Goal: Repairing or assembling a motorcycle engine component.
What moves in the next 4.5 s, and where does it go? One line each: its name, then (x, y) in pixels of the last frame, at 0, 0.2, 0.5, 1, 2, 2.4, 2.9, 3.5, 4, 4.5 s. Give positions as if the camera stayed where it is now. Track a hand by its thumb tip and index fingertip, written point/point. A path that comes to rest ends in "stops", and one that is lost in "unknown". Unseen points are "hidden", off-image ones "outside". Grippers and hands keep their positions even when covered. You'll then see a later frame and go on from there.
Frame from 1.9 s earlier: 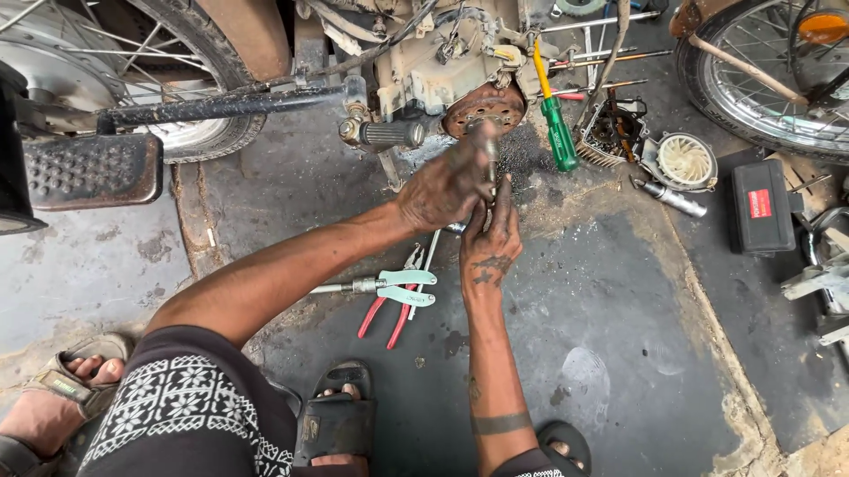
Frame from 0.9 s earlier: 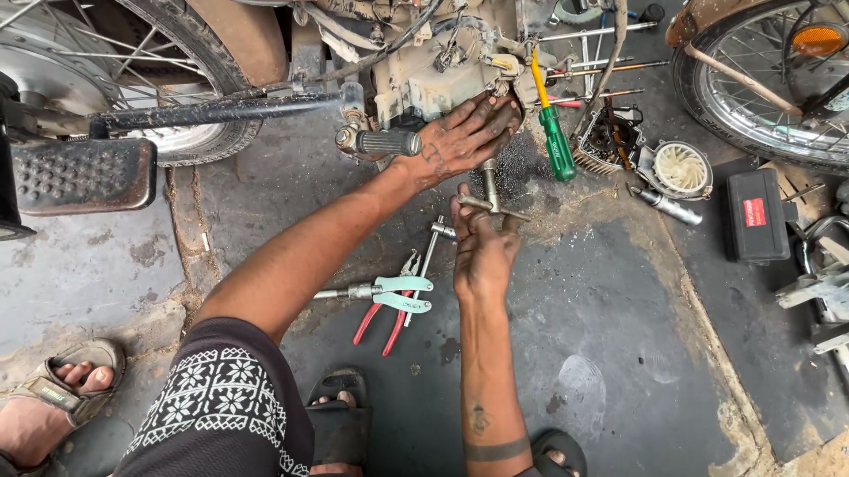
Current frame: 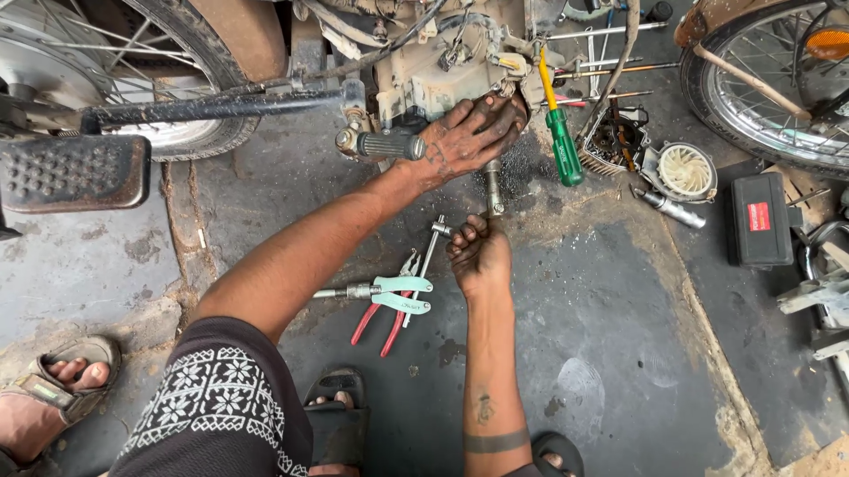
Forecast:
left hand: (476, 143)/(519, 122) (473, 143)/(515, 123) (470, 128)/(516, 113) (488, 128)/(506, 115) (482, 121)/(508, 112) (473, 124)/(512, 113) (478, 125)/(517, 111) (479, 131)/(503, 122) (482, 128)/(508, 116) (470, 129)/(502, 117)
right hand: (494, 213)/(475, 223) (495, 216)/(492, 216) (433, 234)/(435, 209) (460, 214)/(488, 204) (563, 194)/(566, 195) (440, 233)/(445, 216) (461, 214)/(524, 171) (462, 211)/(507, 182) (477, 199)/(518, 182) (472, 204)/(475, 201)

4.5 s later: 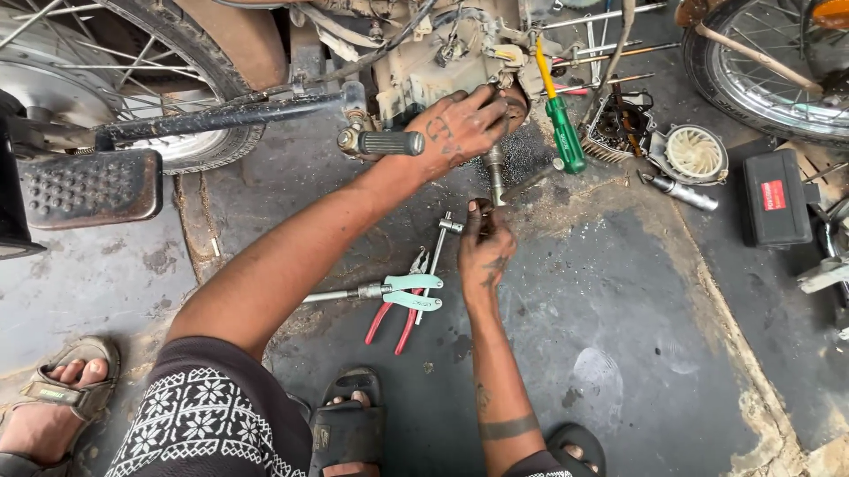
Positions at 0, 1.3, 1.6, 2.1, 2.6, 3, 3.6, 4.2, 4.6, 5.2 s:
left hand: (467, 133)/(498, 118) (468, 139)/(496, 121) (471, 135)/(501, 115) (472, 137)/(501, 119) (480, 129)/(502, 113) (476, 130)/(503, 113) (476, 132)/(500, 115) (481, 127)/(504, 116) stops
right hand: (473, 207)/(476, 204) (452, 215)/(506, 173) (469, 228)/(518, 167) (485, 198)/(472, 194) (465, 204)/(454, 202) (444, 253)/(474, 222) (464, 229)/(539, 181) (468, 235)/(539, 191) (456, 235)/(536, 184) (438, 263)/(477, 193)

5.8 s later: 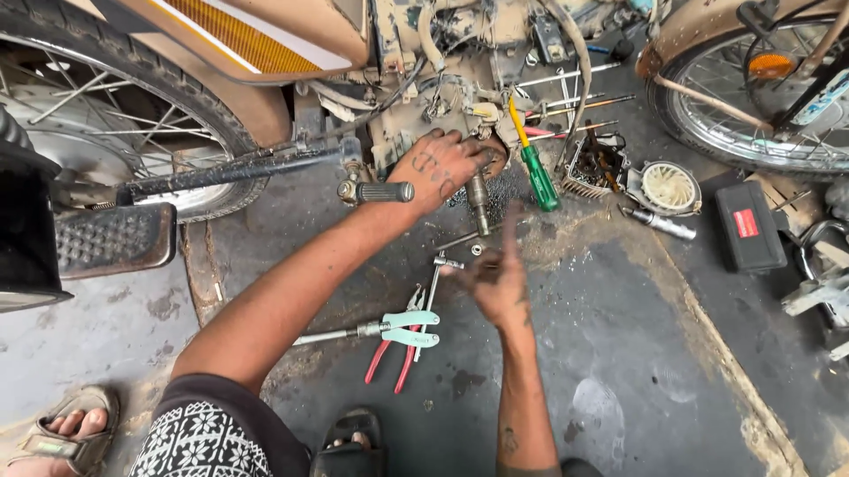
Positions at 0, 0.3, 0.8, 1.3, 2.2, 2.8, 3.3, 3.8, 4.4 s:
flywheel holder tool with mint-green jaws and steel handle: (370, 329) (370, 329) (370, 329) (370, 329) (370, 329) (389, 352) (551, 378) (565, 330) (564, 324)
left hand: (463, 167)/(485, 157) (462, 168)/(485, 156) (464, 167)/(494, 147) (477, 165)/(514, 152) (482, 170)/(507, 155) (483, 163)/(515, 153) (490, 165)/(517, 150) (480, 177)/(511, 159) (477, 157)/(521, 164)
right hand: (446, 275)/(505, 209) (428, 294)/(463, 228) (482, 239)/(521, 191) (480, 236)/(512, 215) (428, 319)/(446, 285) (411, 375)/(417, 358) (570, 434)/(560, 423) (555, 402)/(541, 379) (542, 395)/(531, 374)

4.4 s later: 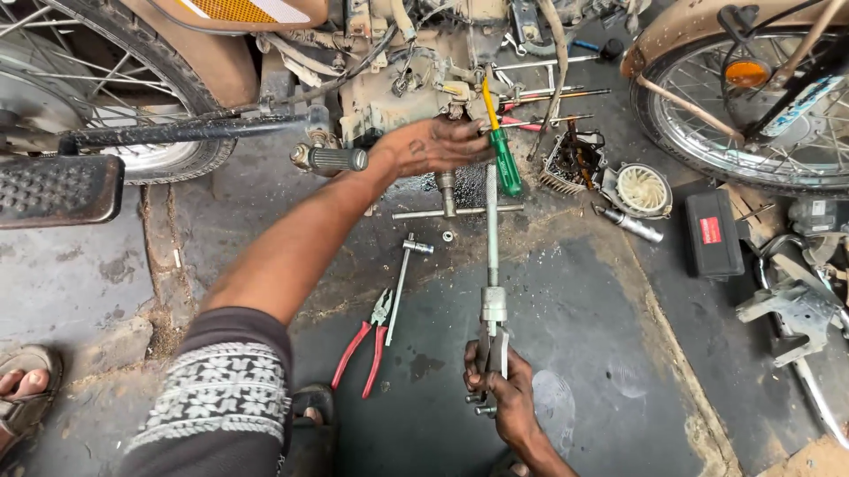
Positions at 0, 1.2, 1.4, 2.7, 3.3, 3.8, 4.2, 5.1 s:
flywheel holder tool with mint-green jaws and steel handle: (494, 303) (695, 415) (459, 296) (494, 291) (781, 436) (545, 289) (516, 286) (512, 280)
left hand: (436, 135)/(481, 146) (446, 133)/(481, 126) (448, 131)/(477, 127) (439, 149)/(476, 147) stops
right hand: (477, 378)/(470, 358) (640, 411)/(664, 388) (478, 377)/(469, 347) (474, 374)/(483, 318) (586, 417)/(581, 381) (529, 370)/(528, 331) (511, 361)/(506, 330) (508, 359)/(498, 340)

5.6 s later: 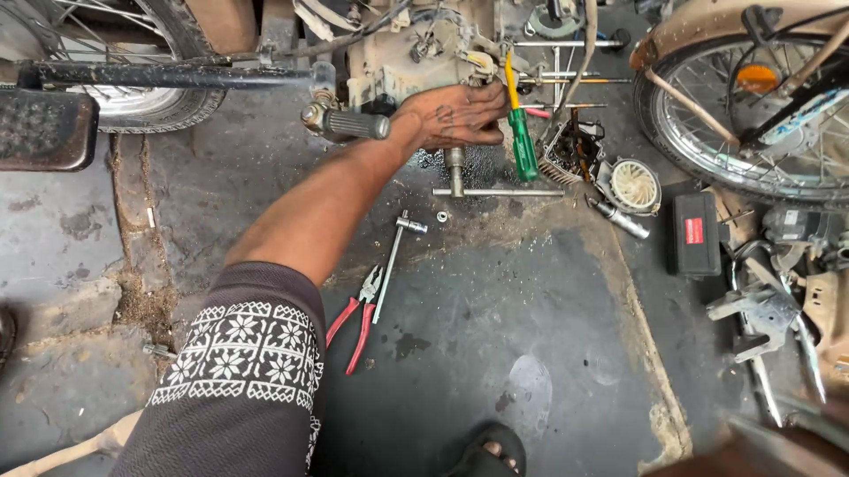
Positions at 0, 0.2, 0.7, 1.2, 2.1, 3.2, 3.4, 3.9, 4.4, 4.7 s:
flywheel holder tool with mint-green jaws and steel handle: (528, 278) (527, 283) (526, 293) (536, 291) (785, 412) (545, 279) (547, 269) (608, 261) (624, 283) (607, 283)
left hand: (459, 116)/(491, 117) (469, 114)/(498, 112) (468, 119)/(493, 118) (461, 123)/(496, 125) (450, 119)/(502, 134) (453, 136)/(487, 129) (489, 211)/(486, 208) (625, 282)/(628, 257) (682, 278)/(685, 257) (664, 263)/(659, 260)
right hand: (660, 415)/(672, 384) (585, 390)/(574, 378) (504, 359)/(499, 349) (512, 357)/(504, 338) (681, 386)/(643, 329) (513, 338)/(513, 313) (516, 329)/(527, 309) (563, 318)/(605, 291) (579, 334)/(585, 304) (575, 332)/(592, 314)

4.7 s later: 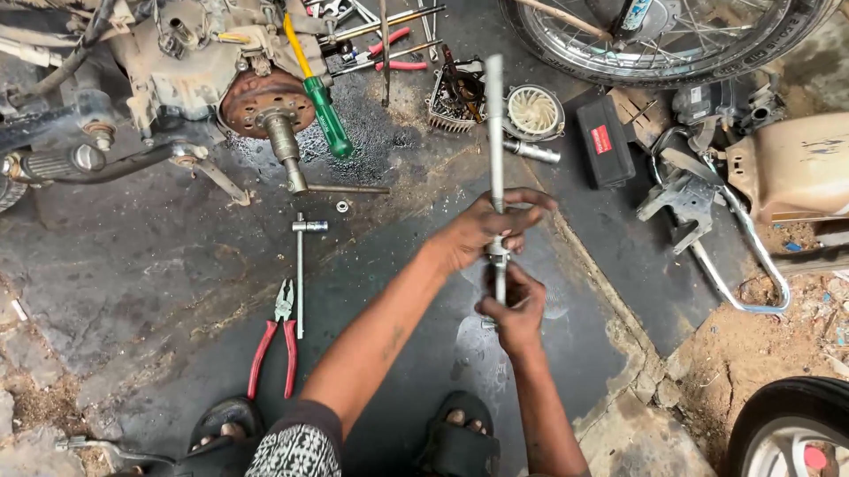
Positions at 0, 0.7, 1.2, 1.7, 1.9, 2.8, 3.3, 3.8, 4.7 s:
flywheel holder tool with mint-green jaws and steel handle: (499, 241) (487, 227) (472, 216) (467, 244) (438, 238) (439, 233) (430, 243) (431, 237) (402, 265)
rusty round flywheel: (268, 105) (268, 105) (268, 105) (268, 105) (268, 105) (290, 112) (288, 103) (288, 107) (291, 114)
left hand: (534, 208)/(540, 204) (517, 192)/(498, 195) (504, 183)/(489, 192) (447, 255)/(448, 233) (323, 225)/(351, 213) (307, 124)/(337, 114) (296, 71)/(318, 73) (291, 114)/(337, 108) (303, 108)/(337, 107)
right hand: (486, 298)/(499, 275) (481, 286)/(513, 248) (469, 277)/(501, 242) (448, 298)/(450, 267) (434, 302)/(434, 271) (423, 303)/(425, 261) (425, 319)/(416, 275) (430, 315)/(426, 272) (414, 327)/(413, 311)

